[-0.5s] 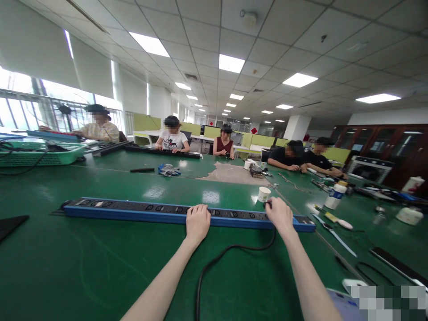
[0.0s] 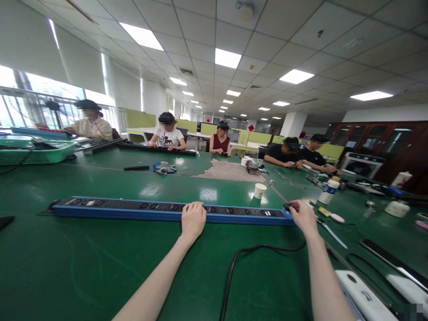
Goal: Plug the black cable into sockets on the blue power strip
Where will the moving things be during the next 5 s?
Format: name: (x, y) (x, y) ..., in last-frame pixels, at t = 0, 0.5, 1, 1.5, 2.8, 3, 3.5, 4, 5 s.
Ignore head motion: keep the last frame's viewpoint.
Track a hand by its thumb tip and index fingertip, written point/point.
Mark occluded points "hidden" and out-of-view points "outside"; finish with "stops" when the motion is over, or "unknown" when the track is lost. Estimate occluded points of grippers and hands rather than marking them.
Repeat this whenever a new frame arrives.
black power cable with plug: (258, 247) (257, 247) (255, 247) (257, 247) (264, 247) (265, 247) (276, 249) (266, 245) (269, 234)
right hand: (291, 207)/(290, 204) (285, 210)/(284, 209) (282, 210)/(283, 210) (284, 210)/(285, 210) (289, 211)/(291, 210) (294, 206)/(295, 203) (306, 209)/(302, 207) (302, 210)/(303, 210) (290, 207)/(296, 208)

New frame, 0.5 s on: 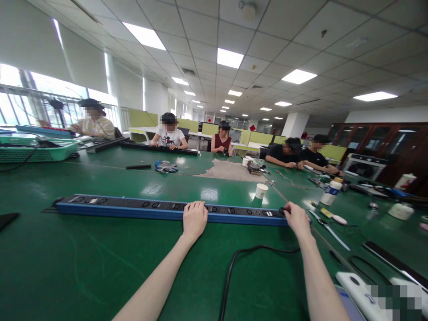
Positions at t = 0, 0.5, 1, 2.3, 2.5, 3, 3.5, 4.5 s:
black power cable with plug: (258, 247) (256, 247) (258, 247) (265, 247) (266, 248) (278, 249) (267, 245) (271, 235)
right hand: (287, 210)/(286, 210) (284, 211)/(284, 211) (286, 211)/(287, 211) (291, 212)/(293, 211) (296, 206)/(297, 204) (308, 210)/(304, 208) (304, 211)/(305, 211) (292, 207)/(298, 209)

